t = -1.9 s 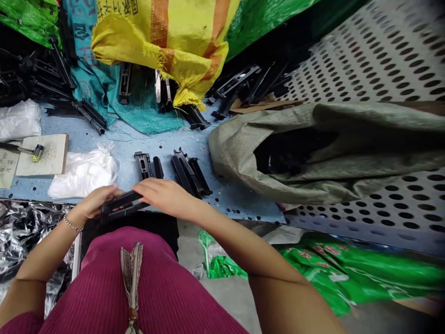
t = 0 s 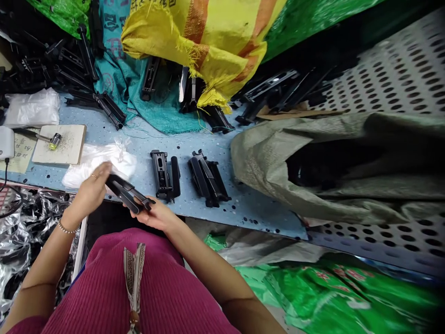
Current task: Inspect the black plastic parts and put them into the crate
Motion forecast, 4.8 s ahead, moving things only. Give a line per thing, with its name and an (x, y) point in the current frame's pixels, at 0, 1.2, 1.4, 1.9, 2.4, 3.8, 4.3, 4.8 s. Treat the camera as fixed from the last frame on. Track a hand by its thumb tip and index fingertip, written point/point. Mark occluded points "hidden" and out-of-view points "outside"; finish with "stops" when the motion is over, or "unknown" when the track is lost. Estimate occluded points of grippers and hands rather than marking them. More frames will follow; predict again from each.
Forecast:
black plastic part: (161, 173) (151, 155) (150, 173) (144, 173) (132, 189) hidden hidden hidden
black plastic part: (174, 177) (174, 177) (174, 177) (174, 177) (174, 177) (174, 177) (153, 181) (142, 190)
left hand: (104, 186)/(116, 166) (53, 224)/(46, 232) (93, 197)/(96, 193) (115, 174)/(114, 179) (109, 174)/(118, 165) (67, 225)/(70, 222) (125, 174)/(123, 178) (122, 174)/(120, 175)
right hand: (133, 198)/(132, 205) (149, 156)/(154, 134) (155, 181)/(164, 166) (156, 192)/(153, 177) (146, 195)/(143, 200) (160, 180)/(149, 175) (177, 171)/(167, 169) (163, 178)/(146, 179)

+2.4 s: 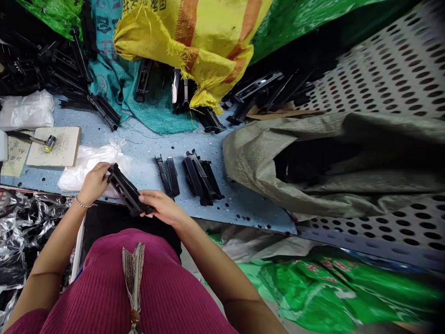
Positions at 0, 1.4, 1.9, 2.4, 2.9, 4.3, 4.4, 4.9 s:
black plastic part: (168, 175) (168, 175) (148, 182) (138, 191) (132, 183) hidden hidden hidden
black plastic part: (197, 177) (197, 177) (197, 177) (197, 177) (197, 177) (189, 173) (176, 169) (155, 160)
left hand: (106, 176)/(114, 167) (64, 228)/(67, 225) (121, 175)/(119, 180) (118, 175)/(116, 177) (106, 176)/(112, 161) (87, 219)/(85, 221) (98, 204)/(97, 206) (115, 174)/(114, 178)
right hand: (141, 196)/(139, 201) (155, 181)/(145, 176) (172, 171)/(162, 169) (158, 179)/(142, 179) (152, 197)/(147, 197) (197, 184)/(193, 176) (182, 180)/(178, 173) (145, 173)/(140, 167)

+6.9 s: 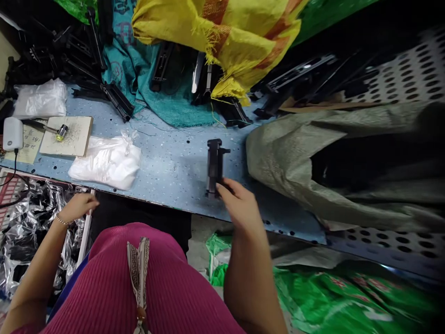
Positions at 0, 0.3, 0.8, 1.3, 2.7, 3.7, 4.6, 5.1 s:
black plastic part: (215, 168) (168, 162) (145, 149) (138, 180) (146, 186) (141, 170) (41, 217) hidden
small clear plastic bag: hidden hidden hidden hidden (128, 161) (137, 165) (55, 213) hidden
left hand: (100, 203)/(98, 206) (131, 169)/(129, 173) (117, 168)/(126, 166) (108, 173)/(119, 154) (117, 186)/(131, 167) (139, 210)/(141, 188) (57, 225)/(58, 220) unknown
right hand: (213, 184)/(211, 180) (169, 173)/(166, 170) (144, 166)/(140, 168) (150, 186)/(145, 178) (151, 190)/(149, 182) (146, 186)/(147, 175) (128, 196)/(127, 196) (135, 181)/(134, 183)

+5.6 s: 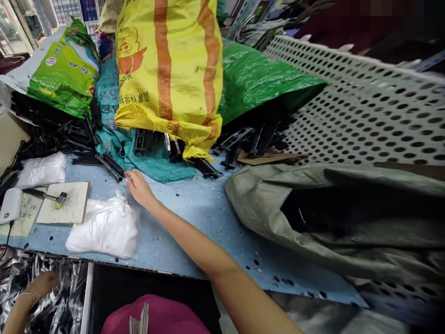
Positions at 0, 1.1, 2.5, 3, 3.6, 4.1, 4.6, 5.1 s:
black plastic part: (113, 168) (152, 204) (214, 241) stops
black plastic part: (171, 147) (171, 147) (147, 203) (163, 236) (176, 244) (201, 258) stops
black plastic part: (205, 167) (205, 167) (205, 167) (197, 163) (163, 223) (142, 206) (175, 221) (175, 221)
black plastic part: hidden hidden (185, 151) (185, 151) (185, 151) (185, 151) (180, 151) (162, 222)
left hand: (74, 279)/(65, 285) (159, 195)/(150, 185) (151, 192)/(150, 191) (156, 226)/(154, 207) (175, 208)/(174, 210) (153, 196)/(139, 186) (151, 214)/(147, 202) (162, 206)/(158, 200)
right hand: (126, 180)/(123, 176) (156, 228)/(159, 231) (155, 220)/(159, 226) (201, 162)/(205, 158) (175, 193)/(176, 195) (153, 235)/(156, 231) (168, 163)/(166, 163) (163, 197)/(164, 200)

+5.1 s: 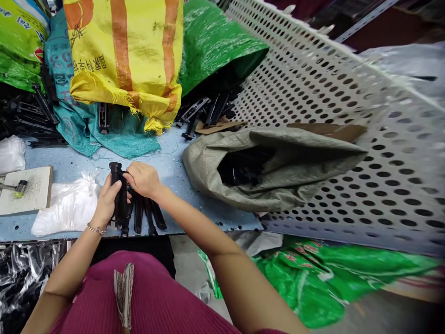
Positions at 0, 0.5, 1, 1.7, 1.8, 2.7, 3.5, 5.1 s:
black plastic part: (119, 193) (105, 183) (124, 193) (124, 193) (124, 193) (124, 193) (124, 193) (124, 198)
black plastic part: (104, 118) (104, 118) (103, 123) (101, 186) (102, 188) (104, 266) (88, 195) hidden
left hand: (120, 179)/(120, 174) (105, 173)/(106, 173) (110, 183)/(109, 175) (109, 172)/(107, 176) (109, 172)/(110, 175) (112, 224)/(122, 251) (87, 207)/(88, 210) unknown
right hand: (122, 171)/(127, 173) (111, 201)/(118, 201) (103, 129)/(103, 137) (108, 187)/(112, 195) (106, 208)/(113, 207) (129, 235)/(114, 228) (100, 202)/(98, 204) (123, 213)/(123, 202)

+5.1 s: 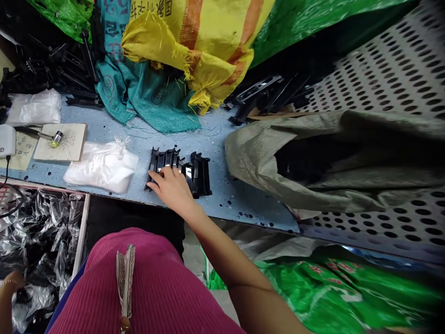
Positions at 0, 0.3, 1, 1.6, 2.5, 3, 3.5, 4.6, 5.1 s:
black plastic part: (171, 161) (171, 161) (171, 161) (171, 161) (149, 172) (155, 161) (139, 159) (130, 178) (55, 224)
black plastic part: (155, 167) (149, 168) (155, 160) (137, 177) hidden hidden hidden hidden hidden
small clear plastic bag: hidden hidden hidden hidden hidden hidden hidden (125, 173) (55, 224)
right hand: (150, 182)/(151, 172) (143, 188)/(146, 187) (157, 171)/(152, 173) (139, 187)/(134, 190) (164, 164)/(156, 161) (157, 170)/(152, 171) (137, 170)/(135, 171) (133, 186)/(134, 192) (132, 199)/(124, 193)

